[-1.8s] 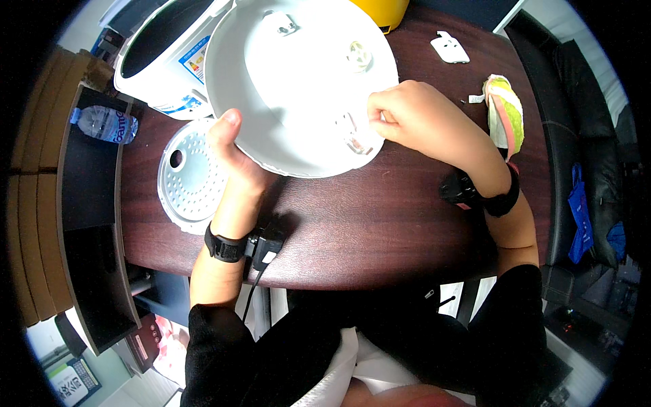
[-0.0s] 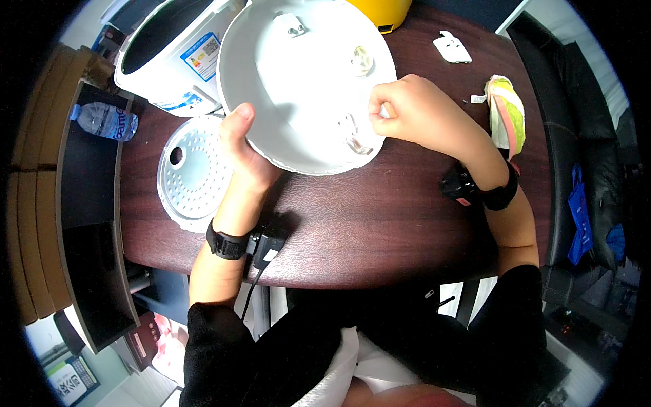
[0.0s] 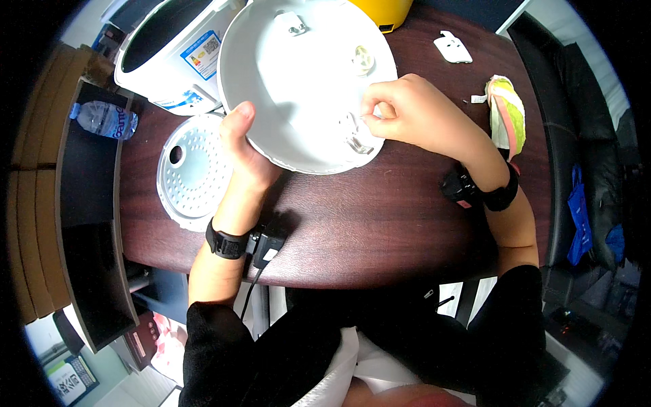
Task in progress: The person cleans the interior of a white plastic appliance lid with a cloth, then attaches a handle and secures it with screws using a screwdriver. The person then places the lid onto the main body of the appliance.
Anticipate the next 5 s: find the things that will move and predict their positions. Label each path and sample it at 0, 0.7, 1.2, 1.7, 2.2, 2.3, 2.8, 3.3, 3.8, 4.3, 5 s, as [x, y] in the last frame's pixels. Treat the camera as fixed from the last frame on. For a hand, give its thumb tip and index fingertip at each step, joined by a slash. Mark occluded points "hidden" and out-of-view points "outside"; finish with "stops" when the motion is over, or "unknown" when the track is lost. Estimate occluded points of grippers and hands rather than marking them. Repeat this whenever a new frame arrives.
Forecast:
left hand: [242, 94]/[266, 70] [245, 104]/[272, 72] [248, 101]/[271, 70] [257, 105]/[283, 78] [252, 106]/[280, 78] [252, 106]/[279, 78] [254, 106]/[285, 78] [242, 99]/[277, 73] [237, 102]/[273, 75] [241, 101]/[275, 76] [236, 100]/[266, 69]
right hand: [372, 118]/[376, 113] [360, 117]/[366, 116] [369, 125]/[373, 119] [359, 126]/[372, 123] [363, 111]/[375, 118] [364, 116]/[376, 115] [356, 120]/[367, 118] [358, 118]/[364, 109] [358, 120]/[364, 113] [364, 121]/[369, 115] [367, 121]/[368, 114]

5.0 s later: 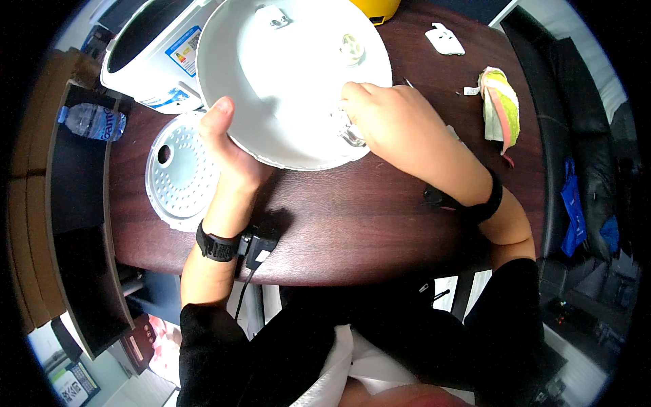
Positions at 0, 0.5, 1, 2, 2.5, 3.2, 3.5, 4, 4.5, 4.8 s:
round white plastic appliance lid: [294, 76] [296, 79] [294, 78] [305, 74] [305, 76] [307, 80] [305, 81] [293, 81] [286, 81] [287, 80]
small metal screw: hidden hidden hidden [338, 105] [328, 108] [353, 114] [353, 119] hidden hidden hidden
left hand: [220, 95]/[253, 63] [220, 94]/[250, 61] [223, 94]/[257, 63] [172, 93]/[231, 63] [174, 96]/[225, 66] [182, 90]/[237, 54] [187, 87]/[246, 49] [202, 92]/[258, 53] [216, 92]/[273, 57] [220, 91]/[275, 59]
right hand: [357, 114]/[358, 107] [354, 120]/[352, 112] [350, 120]/[350, 112] [466, 100]/[466, 90] [457, 94]/[462, 93] [463, 94]/[470, 96] [464, 94]/[472, 94] [371, 137]/[384, 129] [350, 123]/[355, 114] [349, 116]/[358, 112]

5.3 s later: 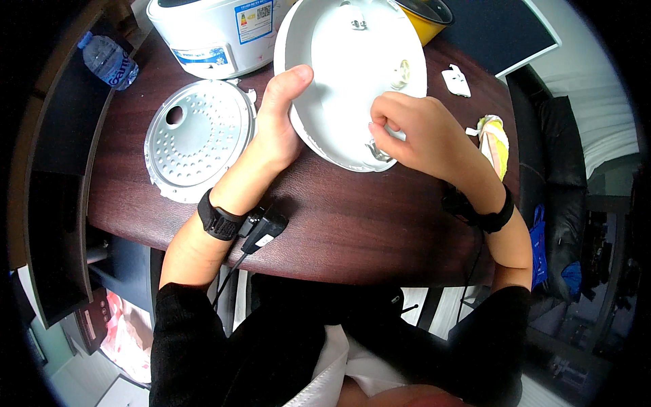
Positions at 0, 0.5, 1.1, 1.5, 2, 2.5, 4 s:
left hand: [305, 65]/[336, 57] [308, 67]/[334, 59] [311, 71]/[335, 61] [309, 68]/[337, 61] [319, 74]/[332, 44] [323, 78]/[345, 66] [317, 76]/[338, 55]
right hand: [378, 126]/[389, 125] [379, 117]/[393, 120] [373, 110]/[384, 130] [385, 118]/[391, 125] [375, 130]/[387, 129] [378, 131]/[378, 127] [375, 111]/[380, 130]

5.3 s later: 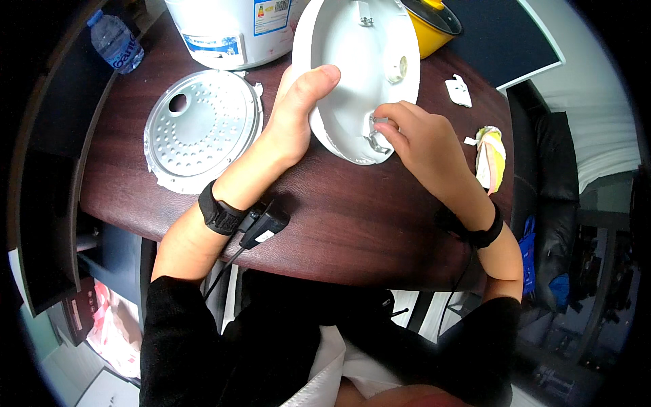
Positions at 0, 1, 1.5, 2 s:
left hand: [332, 68]/[355, 64] [324, 58]/[354, 61] [315, 49]/[350, 55] [316, 51]/[351, 58]

